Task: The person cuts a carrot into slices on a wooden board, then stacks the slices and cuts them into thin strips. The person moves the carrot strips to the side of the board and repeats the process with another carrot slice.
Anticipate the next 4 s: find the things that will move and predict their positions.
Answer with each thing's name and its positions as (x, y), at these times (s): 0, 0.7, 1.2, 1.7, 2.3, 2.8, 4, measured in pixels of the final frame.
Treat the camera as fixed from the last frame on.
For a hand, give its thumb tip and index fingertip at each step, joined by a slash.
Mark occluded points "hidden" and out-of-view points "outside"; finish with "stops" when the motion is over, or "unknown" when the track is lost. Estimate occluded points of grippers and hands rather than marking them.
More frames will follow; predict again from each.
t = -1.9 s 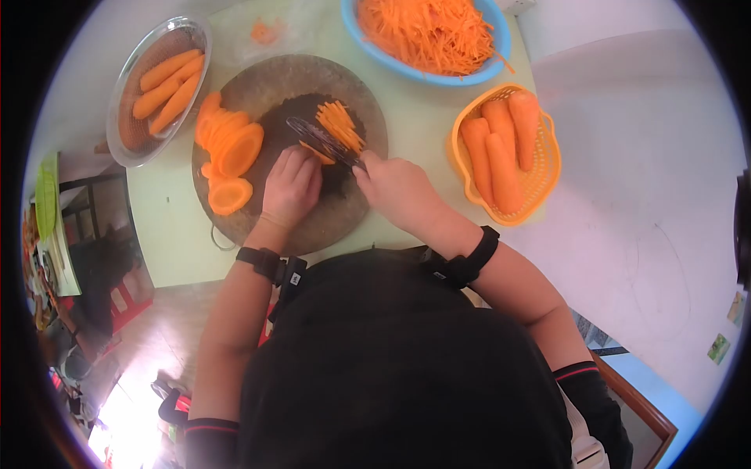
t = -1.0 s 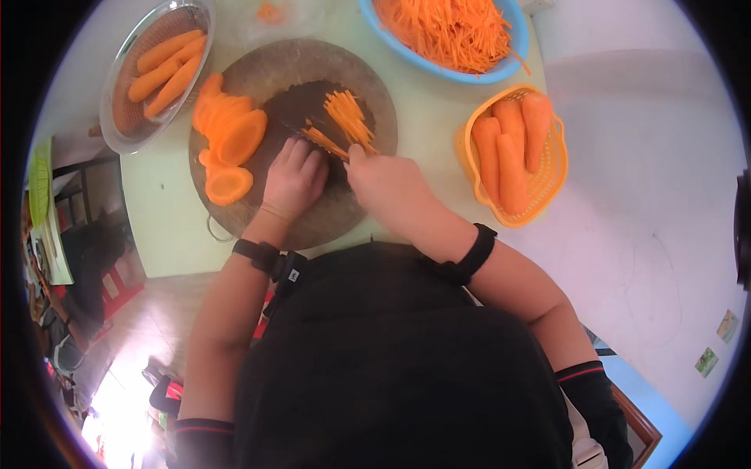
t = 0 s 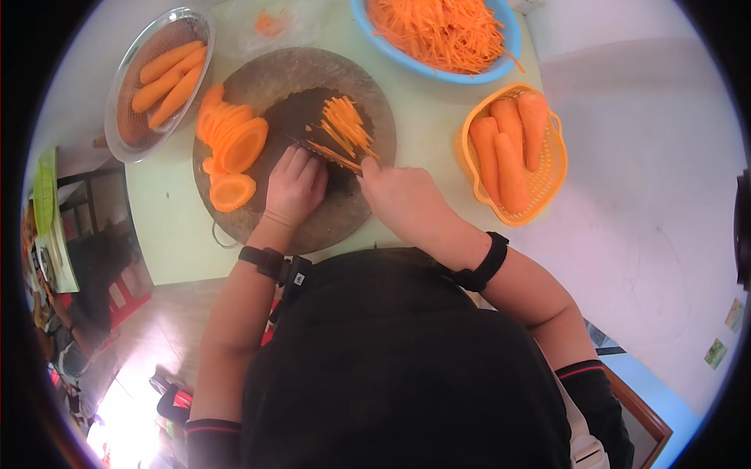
patterned cleaver: (332, 159) (334, 138) (341, 138) (339, 154) (334, 168) (331, 165) (341, 136)
right hand: (375, 189)/(374, 170) (360, 167)/(372, 169) (367, 164)/(381, 164) (359, 180)/(375, 177) (376, 200)/(378, 191) (374, 198)/(372, 186) (369, 166)/(377, 164)

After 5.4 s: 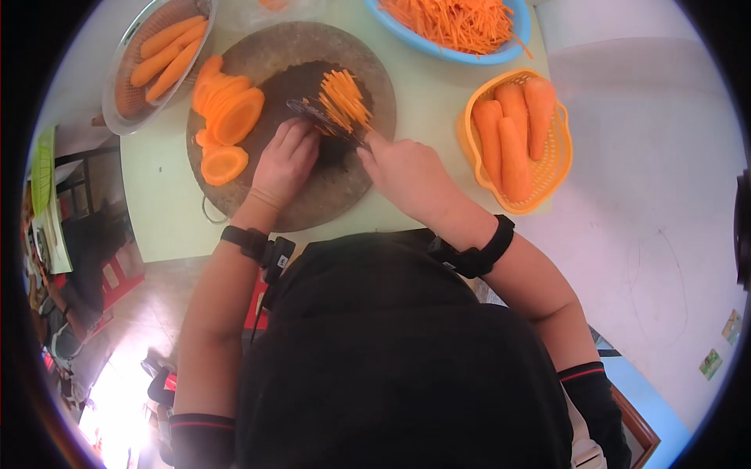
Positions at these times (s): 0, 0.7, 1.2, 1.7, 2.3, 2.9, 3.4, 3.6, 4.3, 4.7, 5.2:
patterned cleaver: (331, 125) (332, 115) (337, 134) (324, 131) (336, 131) (336, 133) (337, 136) (332, 128) (365, 114) (368, 141) (364, 148)
left hand: (311, 148)/(316, 130) (313, 146)/(318, 131) (311, 146)/(319, 129) (311, 146)/(317, 131) (312, 145)/(318, 129) (311, 144)/(318, 130) (310, 146)/(318, 129) (310, 145)/(318, 129) (316, 132)/(315, 126) (284, 113)/(279, 97) (331, 83)/(325, 35)
right hand: (363, 153)/(378, 155) (363, 144)/(374, 143) (366, 163)/(379, 162) (365, 162)/(367, 155) (366, 158)/(381, 161) (365, 162)/(379, 164) (363, 164)/(377, 163) (357, 156)/(370, 158) (390, 144)/(405, 144) (404, 162)/(406, 153) (398, 165)/(393, 150)

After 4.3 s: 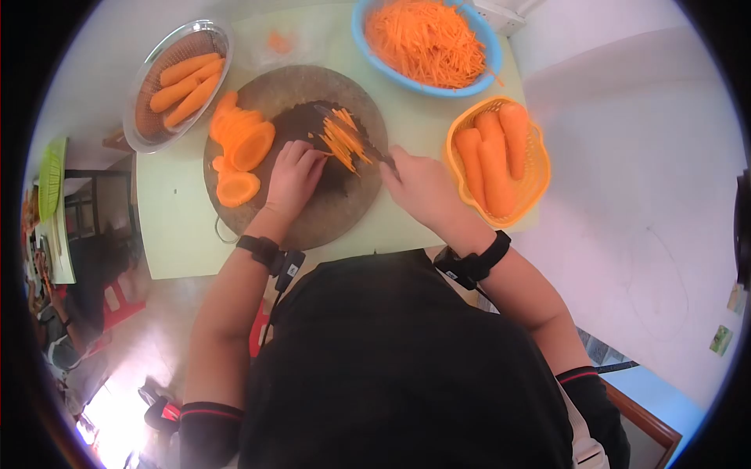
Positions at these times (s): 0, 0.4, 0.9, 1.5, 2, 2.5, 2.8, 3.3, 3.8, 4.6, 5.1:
patterned cleaver: (361, 142) (365, 165) (362, 170) (350, 174) (338, 154) (336, 176) (359, 148) (377, 146) (367, 151) (366, 170) (391, 153)
stack of oval carrot slices: (238, 189) (238, 189) (238, 189) (238, 189) (237, 189) (237, 205) (240, 211) (275, 197) (250, 216) stops
left hand: (320, 161)/(320, 155) (294, 143)/(290, 129) (333, 119)/(327, 77) (258, 137)/(251, 121) (233, 198)/(214, 177) (238, 208)/(232, 204) (245, 211)/(239, 201) (276, 210)/(268, 195) (346, 140)/(342, 129) (296, 177)/(288, 170) (324, 138)/(321, 131)
right hand: (383, 166)/(396, 166) (396, 182)/(397, 174) (390, 185)/(386, 172) (380, 191)/(383, 188) (350, 167)/(355, 172) (351, 185)/(358, 188) (372, 160)/(379, 167) (386, 163)/(390, 167) (372, 171)/(378, 175) (375, 188)/(385, 194) (397, 174)/(403, 176)

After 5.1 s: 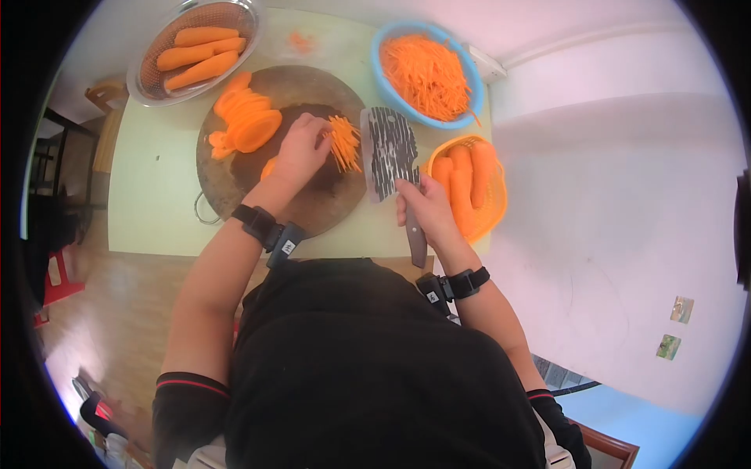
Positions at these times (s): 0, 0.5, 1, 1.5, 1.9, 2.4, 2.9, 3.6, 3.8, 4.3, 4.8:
patterned cleaver: (393, 164) (366, 172) (350, 175) (336, 148) (289, 150) (250, 145) (245, 147) (250, 137) (254, 136) stops
stack of oval carrot slices: (271, 170) (271, 170) (281, 188) (292, 186) stops
left hand: (327, 140)/(326, 132) (261, 179)/(254, 165) (274, 195)/(264, 180) (349, 168)/(349, 176) (298, 158)/(317, 160) (250, 144)/(275, 141) (250, 149)/(277, 145) (258, 144)/(283, 140) (265, 146)/(292, 144) (266, 131)/(290, 130) (264, 131)/(286, 129)
right hand: (396, 183)/(398, 187) (376, 189)/(381, 197) (359, 192)/(362, 195) (358, 193)/(362, 169) (697, 248)/(704, 206) (607, 241)/(619, 206) (474, 199)/(472, 179) (477, 199)/(474, 182) (506, 204)/(503, 186) (700, 312)/(711, 298) (706, 293)/(714, 280)

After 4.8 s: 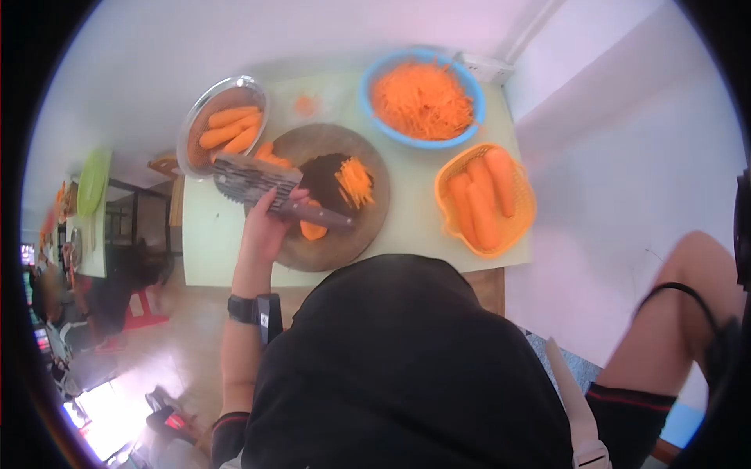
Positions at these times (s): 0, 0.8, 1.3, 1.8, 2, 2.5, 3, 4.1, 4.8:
patterned cleaver: (268, 191) (276, 185) (276, 185) (281, 185) (283, 187) (281, 186) (271, 187) hidden (332, 196)
left hand: (270, 189)/(291, 183) (281, 184)/(298, 180) (282, 185)/(295, 172) (285, 183)/(302, 174) (285, 184)/(302, 176) (286, 186)/(299, 177) (277, 189)/(293, 180) unknown

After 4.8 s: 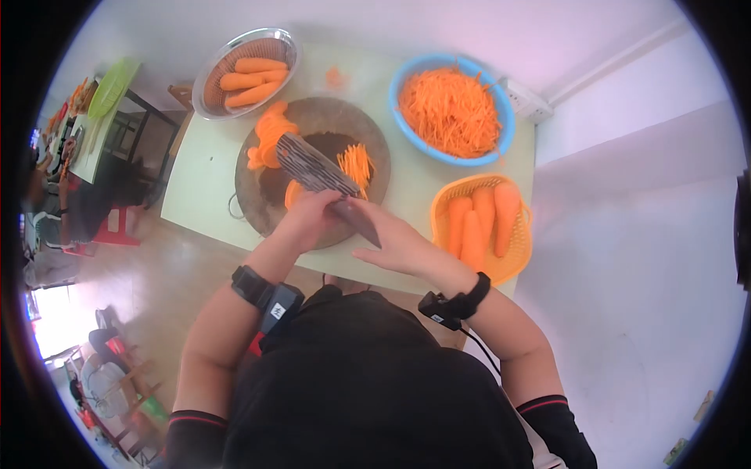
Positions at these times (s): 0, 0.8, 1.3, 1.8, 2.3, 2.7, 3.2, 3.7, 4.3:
patterned cleaver: (324, 178) (355, 182) (351, 179) (350, 179) (351, 178) (351, 178) (351, 177) (345, 180) (347, 186)
stack of oval carrot slices: (295, 195) (301, 194) (316, 193) (315, 182) (321, 187) (326, 191) stops
left hand: (335, 190)/(348, 192) (298, 199)/(290, 178) (308, 196)/(300, 181) (301, 191)/(307, 175) (327, 198)/(315, 173) (321, 200)/(317, 184) (327, 205)/(327, 187) (324, 208)/(325, 190) (331, 210)/(332, 192)
right hand: (356, 247)/(350, 204) (363, 221)/(364, 218) (359, 221)/(361, 215) (362, 221)/(362, 215) (364, 221)/(368, 211) (358, 213)/(366, 193) (354, 210)/(366, 194) (348, 210)/(359, 197) (362, 205)/(364, 214)

